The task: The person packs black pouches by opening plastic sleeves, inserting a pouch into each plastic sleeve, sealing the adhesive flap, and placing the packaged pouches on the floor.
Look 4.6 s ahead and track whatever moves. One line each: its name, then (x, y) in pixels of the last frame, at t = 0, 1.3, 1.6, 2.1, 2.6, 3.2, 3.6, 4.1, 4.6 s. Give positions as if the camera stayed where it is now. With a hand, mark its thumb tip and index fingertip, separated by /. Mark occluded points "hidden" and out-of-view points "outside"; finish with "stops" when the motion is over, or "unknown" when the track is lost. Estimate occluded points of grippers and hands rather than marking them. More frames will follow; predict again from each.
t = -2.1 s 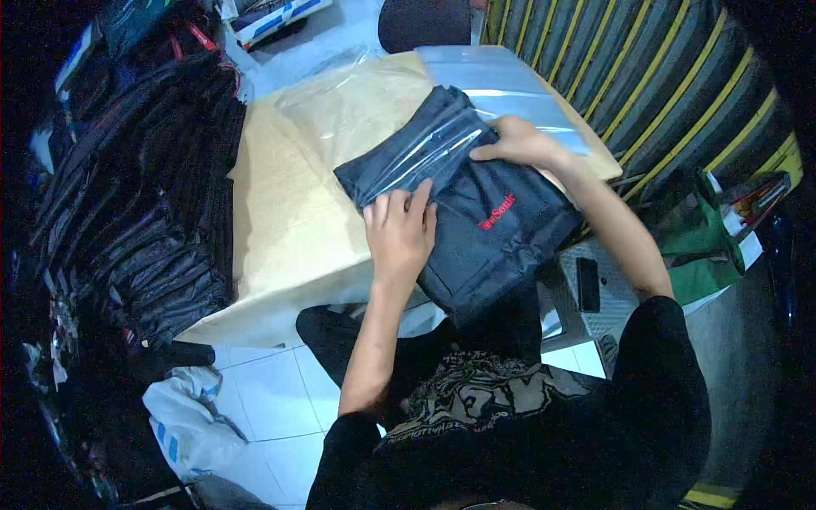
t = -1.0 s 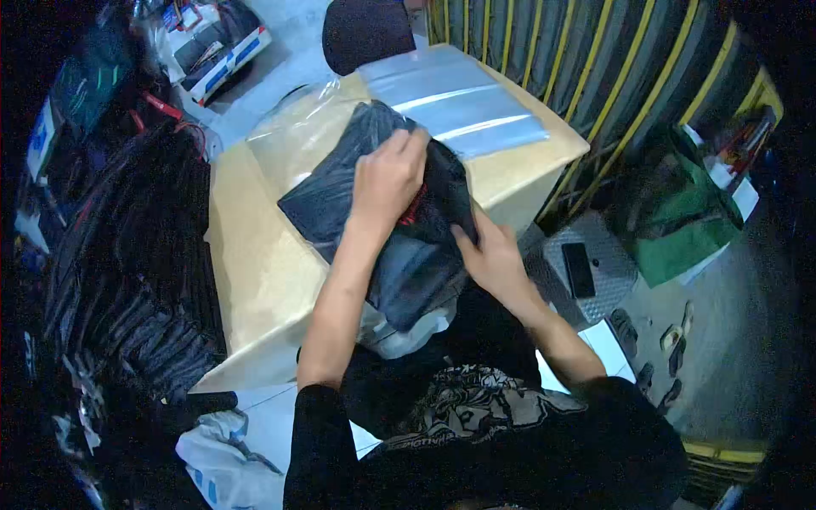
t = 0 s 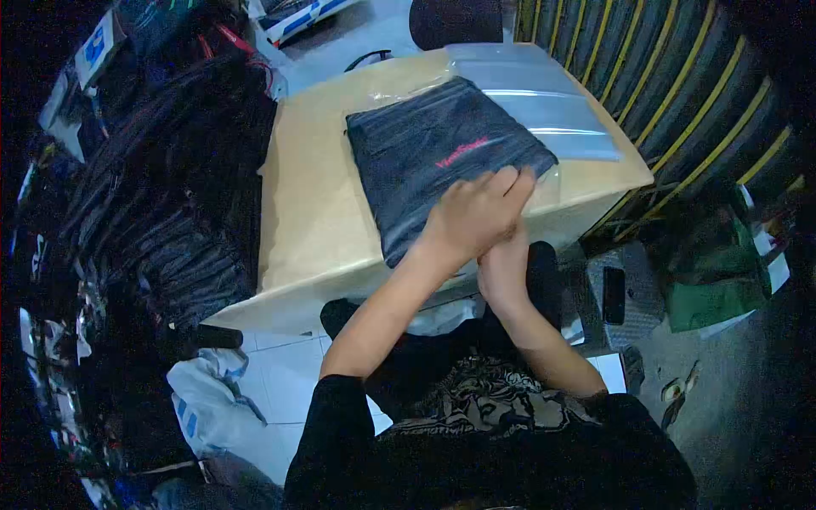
black ViewSonic pouch: (440, 159) (438, 123) (434, 121) (431, 119) (430, 130) (430, 130) (432, 146) (439, 194) (279, 477)
clear plastic sleeve: (440, 159) (448, 151) (443, 144) (441, 146) (436, 160) (440, 164) (441, 181) (447, 227) (298, 482)
left hand: (512, 205)/(528, 171) (516, 255)/(523, 227) (509, 231)/(516, 197) (510, 245)/(524, 216) (376, 289)/(377, 266) (366, 270)/(352, 256) (383, 301)/(386, 299) (388, 285)/(396, 293) outside
right hand: (484, 213)/(492, 197) (468, 154)/(451, 176) (459, 148)/(443, 166) (459, 144)/(443, 154) (509, 230)/(491, 232) (544, 234)/(537, 232) (548, 234)/(536, 237) (540, 241)/(536, 250) (310, 398)/(316, 405)

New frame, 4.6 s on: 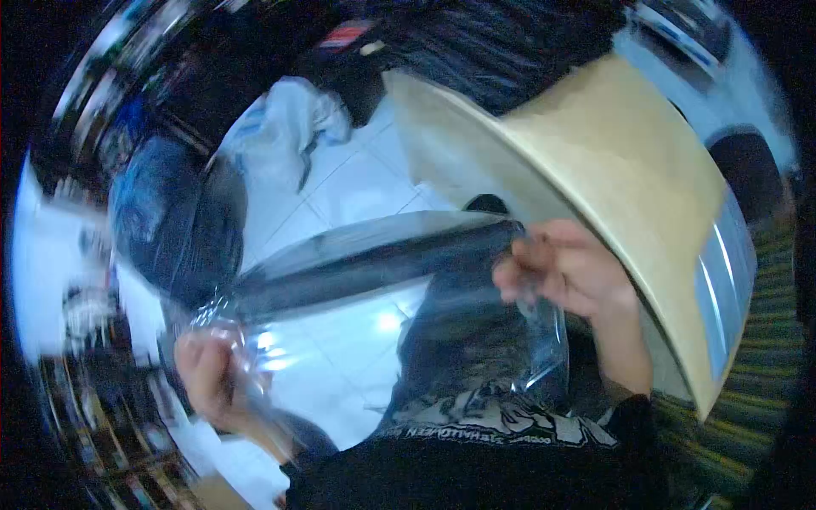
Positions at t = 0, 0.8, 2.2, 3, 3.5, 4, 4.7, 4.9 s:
black ViewSonic pouch: (372, 268) (188, 326) hidden hidden hidden hidden hidden hidden
clear plastic sleeve: (376, 293) (202, 328) hidden hidden hidden hidden hidden hidden
clear plastic sleeve: hidden hidden hidden (740, 288) (739, 288) (747, 293) (759, 383) (767, 314)
left hand: (227, 341)/(243, 324) (166, 345)/(171, 345) (567, 220)/(570, 220) (707, 297)/(730, 283) (728, 284)/(738, 286) (745, 280)/(751, 280) (705, 249)/(711, 237) (705, 257)/(714, 208)
right hand: (518, 249)/(501, 259) (432, 223)/(427, 228) (676, 249)/(671, 234) (727, 302)/(724, 302) (741, 302)/(735, 307) (741, 309)/(747, 302) unknown

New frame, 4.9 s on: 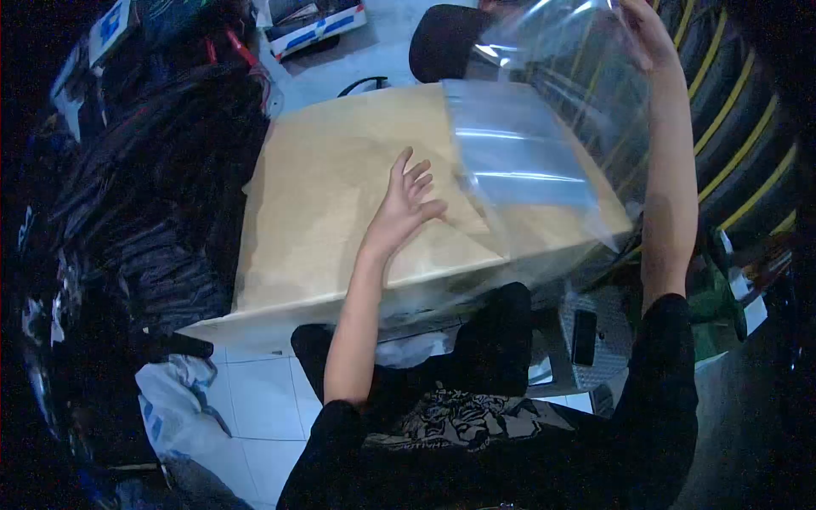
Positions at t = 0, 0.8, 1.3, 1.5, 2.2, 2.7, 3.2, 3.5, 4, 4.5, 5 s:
clear plastic sleeve: (561, 127) (372, 161) (352, 151) (366, 158) (367, 191) (367, 197) (362, 198) (363, 197) (365, 211) (341, 211) (360, 218)
left hand: (441, 200)/(410, 154) (345, 240)/(356, 236) (361, 186)/(367, 186) (357, 206)/(362, 209) (368, 119)/(373, 123) (332, 72)/(344, 96) (337, 74)/(342, 94) (323, 71)/(317, 87) (326, 117)/(269, 112) (306, 128)/(253, 120) (290, 150)/(273, 138)
right hand: outside (384, 60)/(384, 47) (371, 176)/(374, 175) (402, 128)/(398, 125) (377, 237)/(364, 233) (380, 331)/(377, 307) (367, 247)/(382, 210) (399, 110)/(392, 102) (438, 125)/(437, 118) (380, 120)/(389, 118) (398, 125)/(411, 117)

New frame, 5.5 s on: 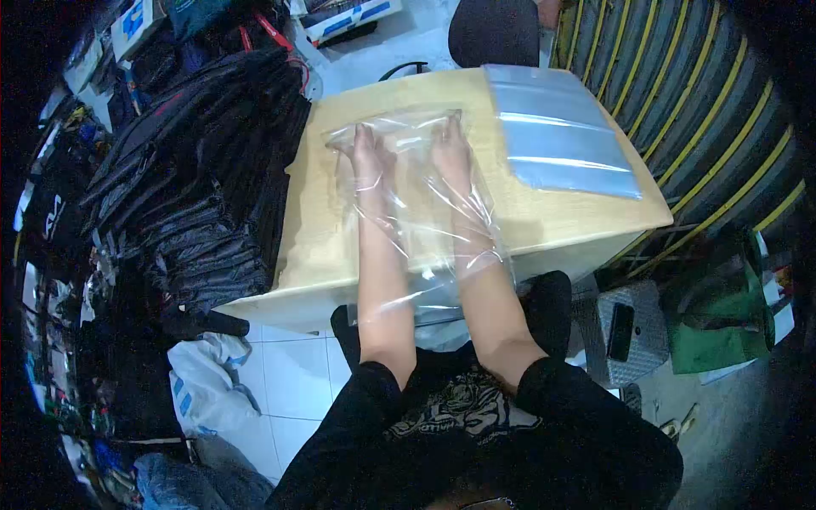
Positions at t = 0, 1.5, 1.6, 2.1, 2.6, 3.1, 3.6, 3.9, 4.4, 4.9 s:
clear plastic sleeve: (418, 204) (431, 184) (428, 183) (404, 198) (422, 154) (407, 154) stops
black ViewSonic pouch: (168, 108) (168, 108) (168, 108) (168, 108) (168, 108) (168, 108) (151, 132) (151, 136) (147, 153) (170, 212)
left hand: (364, 124)/(354, 128) (364, 104)/(377, 102) (374, 105)/(387, 101) (438, 200)/(422, 180) (441, 145)/(443, 164) (416, 229)/(428, 213) (210, 270)/(221, 250) (113, 248)/(125, 232) (80, 209)/(89, 210) (120, 340)/(91, 320)
right hand: (431, 130)/(446, 113) (445, 218)/(432, 181) (441, 195)/(431, 155) (404, 144)/(423, 105) (424, 156)/(424, 146) (394, 234)/(378, 217) (144, 172)/(130, 150) (139, 163)/(135, 151) (134, 217)/(121, 212) (124, 169)/(140, 95)

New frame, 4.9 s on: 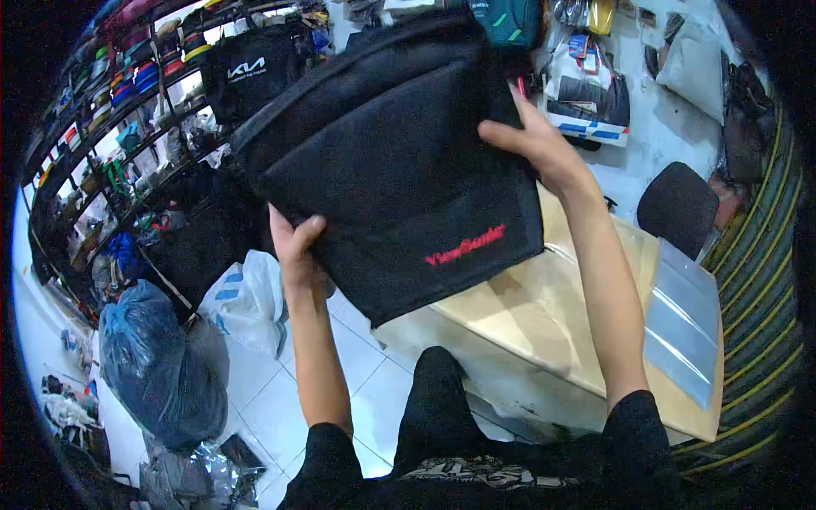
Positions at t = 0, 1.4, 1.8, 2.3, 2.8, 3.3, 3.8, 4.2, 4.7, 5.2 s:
clear plastic sleeve: (580, 280) (580, 280) (583, 280) (587, 279) (597, 278) (599, 278) (591, 268) (574, 271) (586, 282) (597, 289)
black ViewSonic pouch: (402, 172) (435, 223) (611, 316) (681, 444) (616, 424) (612, 398) (607, 385) (587, 377) (580, 372) (575, 377)
left hand: (323, 218)/(294, 175) (464, 322)/(461, 322) (517, 375)/(537, 339) (550, 301)/(556, 294) (580, 294)/(582, 289) (598, 293)/(599, 291) (599, 323)/(603, 317) (585, 331)/(588, 323) (564, 345)/(569, 340) (577, 342)/(585, 332)
right hand: (479, 132)/(493, 87) (440, 339)/(529, 251) (584, 371)/(614, 317) (656, 455)/(667, 422) (620, 448)/(639, 392) (604, 382)/(628, 334) (594, 345)/(631, 314) (620, 333)/(626, 324) (633, 355)/(628, 358) (602, 461)/(614, 436)

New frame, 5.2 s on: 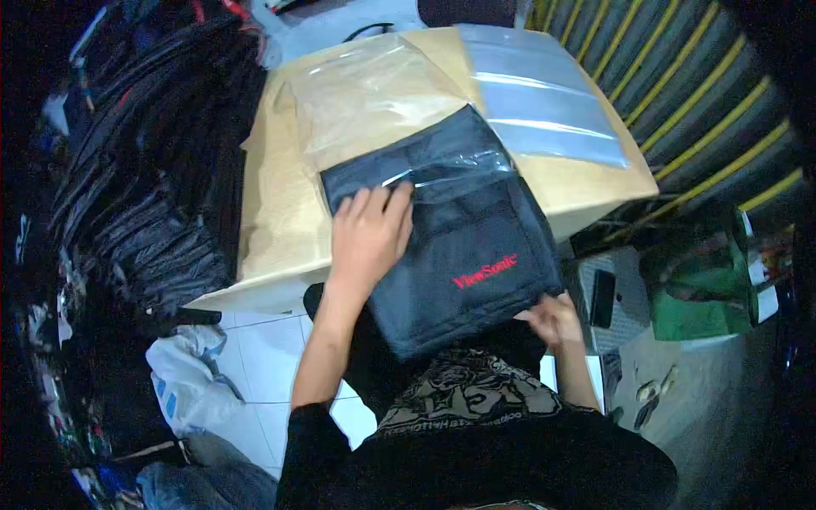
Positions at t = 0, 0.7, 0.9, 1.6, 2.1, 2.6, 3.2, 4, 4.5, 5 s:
clear plastic sleeve: (393, 125) (434, 130) (416, 140) (416, 175) (404, 168) (411, 180) (405, 179) (411, 207) (411, 209) (395, 270)
black ViewSonic pouch: (444, 232) (423, 163) (411, 144) (397, 134) (393, 129) (397, 138) (392, 136) (403, 179) (405, 190) (391, 248)
left hand: (406, 206)/(406, 189) (507, 177)/(516, 156) (490, 179)/(508, 150) (491, 272)/(515, 244) (471, 286)/(492, 254) (386, 156)/(376, 139) (368, 99)/(347, 88) (343, 273)/(336, 280) (349, 276)/(354, 285) (308, 378)/(303, 367)
right hand: (548, 299)/(540, 261) (494, 205)/(512, 175) (465, 161)/(475, 143) (426, 154)/(412, 168) (421, 194)/(409, 184) (499, 199)/(472, 182) (397, 95)/(402, 74) (511, 235)/(520, 225) (503, 241)/(495, 249) (531, 290)/(526, 279)

